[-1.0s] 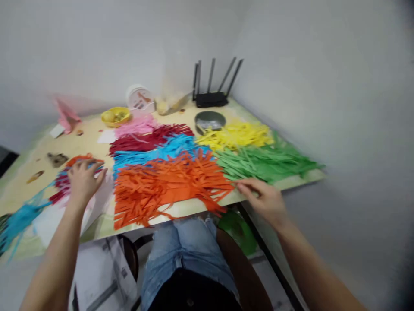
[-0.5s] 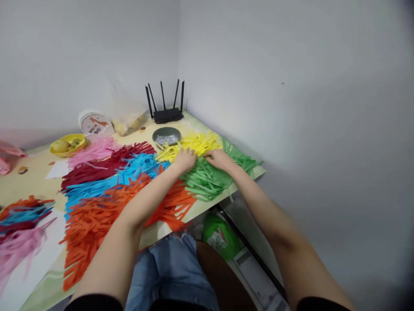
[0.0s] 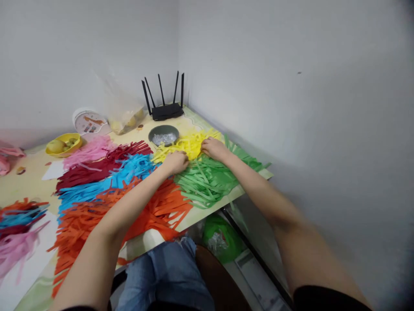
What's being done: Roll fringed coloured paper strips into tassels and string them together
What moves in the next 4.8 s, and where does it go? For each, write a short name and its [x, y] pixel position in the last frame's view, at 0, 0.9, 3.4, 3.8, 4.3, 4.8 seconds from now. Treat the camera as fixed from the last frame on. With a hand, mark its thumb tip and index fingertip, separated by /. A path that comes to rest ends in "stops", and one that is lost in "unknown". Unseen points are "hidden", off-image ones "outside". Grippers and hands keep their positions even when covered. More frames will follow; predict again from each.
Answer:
yellow fringed paper strip: hidden [193, 145] [101, 72] [97, 213] [62, 240] [60, 248]
left hand: [188, 161]/[187, 162] [189, 140]/[191, 141] [70, 55]/[61, 60] [82, 213]/[81, 216] [28, 242]/[44, 221] [21, 269]/[37, 267]
right hand: [202, 151]/[201, 152] [193, 158]/[193, 153] [205, 145]/[204, 145] [96, 205]/[95, 199] [62, 231]/[80, 223] [103, 222]/[79, 245]

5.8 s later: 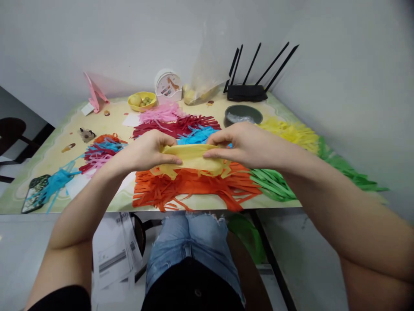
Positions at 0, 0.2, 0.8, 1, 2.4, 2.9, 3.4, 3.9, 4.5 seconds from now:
yellow fringed paper strip: [191, 157] [192, 155] [191, 147] [193, 151] [193, 156] [194, 159] [196, 162] [195, 158] [188, 165]
left hand: [183, 164]/[172, 163] [180, 162]/[168, 157] [173, 149]/[175, 147] [167, 152]/[174, 147] [178, 156]/[181, 153] [175, 163]/[176, 166] [186, 167]/[185, 165] [176, 162]/[184, 156] [173, 166]/[184, 166]
right hand: [201, 156]/[218, 160] [202, 154]/[218, 156] [211, 145]/[210, 144] [218, 149]/[210, 150] [214, 155]/[211, 151] [214, 161]/[209, 163] [213, 162]/[208, 161] [212, 161]/[207, 158] [216, 167]/[201, 174]

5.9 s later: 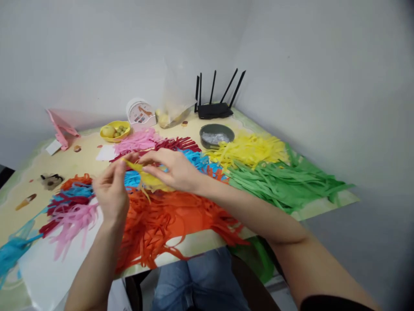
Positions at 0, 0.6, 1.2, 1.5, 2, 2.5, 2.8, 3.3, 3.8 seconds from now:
yellow fringed paper strip: [146, 175] [123, 186] [132, 189] [133, 190] [134, 189] [134, 192] [140, 199] [150, 210] [150, 225]
left hand: [124, 159]/[128, 159] [112, 161]/[108, 159] [131, 164]/[128, 164] [132, 165]/[130, 164] [135, 164]/[131, 165] [137, 167]/[134, 167] [151, 173]/[151, 173] [160, 202]/[161, 203] [165, 218]/[163, 217]
right hand: [145, 162]/[141, 161] [204, 140]/[207, 138] [208, 142]/[211, 139] [209, 140]/[212, 137] [210, 140]/[212, 138] [202, 134]/[200, 129] [198, 144]/[196, 138] [163, 205]/[167, 189] [165, 222]/[163, 209]

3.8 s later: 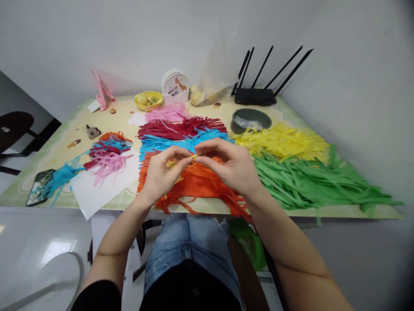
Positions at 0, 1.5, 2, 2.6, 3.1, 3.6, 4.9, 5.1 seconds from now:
yellow fringed paper strip: [180, 162] [102, 195] [97, 163] [99, 158] [101, 153] stops
green fringed paper strip: hidden hidden hidden hidden [341, 175] [334, 177] [205, 120] [188, 158]
left hand: [192, 159]/[191, 160] [91, 173]/[88, 175] [118, 161]/[121, 155] [131, 147]/[131, 143] [347, 196]/[338, 191] [326, 178]/[321, 179] [198, 144]/[195, 145] [175, 151]/[176, 148]
right hand: [193, 161]/[192, 153] [169, 181]/[164, 167] [193, 185]/[187, 186] [353, 202]/[334, 196] [346, 194]/[333, 184] [361, 186]/[347, 177] [226, 163]/[222, 140] [204, 148]/[205, 152]

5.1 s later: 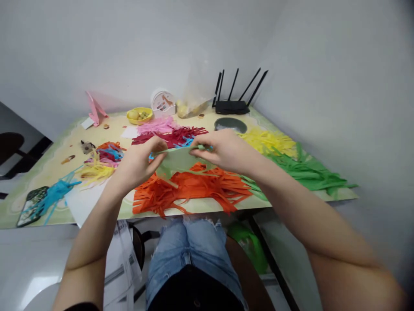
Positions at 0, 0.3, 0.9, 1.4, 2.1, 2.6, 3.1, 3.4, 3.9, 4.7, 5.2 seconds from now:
green fringed paper strip: [178, 161] [182, 158] [188, 154] [191, 153] [178, 152] [183, 153] [187, 157] [187, 156] [189, 163] [188, 165] [188, 158]
left hand: [166, 155]/[167, 153] [171, 154]/[168, 159] [153, 161]/[164, 163] [180, 156]/[164, 162] [159, 154]/[151, 161] [171, 155]/[164, 157] [165, 163]/[169, 165] [170, 165]/[169, 160] [180, 170]/[181, 158] [183, 169]/[176, 170] [172, 162]/[178, 161]
right hand: [190, 151]/[192, 155] [192, 148]/[195, 149] [216, 147]/[206, 156] [227, 154]/[209, 157] [208, 153]/[204, 144] [195, 154]/[197, 157] [207, 158]/[201, 161] [202, 167]/[200, 155] [208, 165]/[203, 164] [194, 167]/[197, 169] [202, 158]/[197, 159]

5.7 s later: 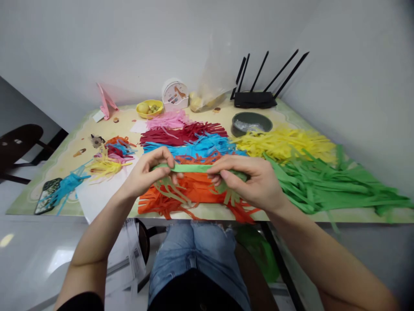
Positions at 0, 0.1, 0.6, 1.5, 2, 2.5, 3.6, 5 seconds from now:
green fringed paper strip: [193, 168] [194, 170] [197, 167] [196, 175] [200, 178] [192, 180] [162, 138] [174, 171]
left hand: [176, 169]/[174, 169] [184, 173]/[180, 165] [184, 171]/[189, 172] [187, 175]/[189, 177] [181, 175]/[186, 178] [173, 166]/[181, 163] [158, 115]/[158, 117] [180, 171]/[183, 172]
right hand: [218, 172]/[207, 176] [219, 174]/[207, 179] [214, 168]/[212, 169] [217, 176]/[205, 184] [207, 181]/[196, 171] [180, 169]/[178, 174] [239, 113]/[241, 114] [182, 169]/[182, 170]

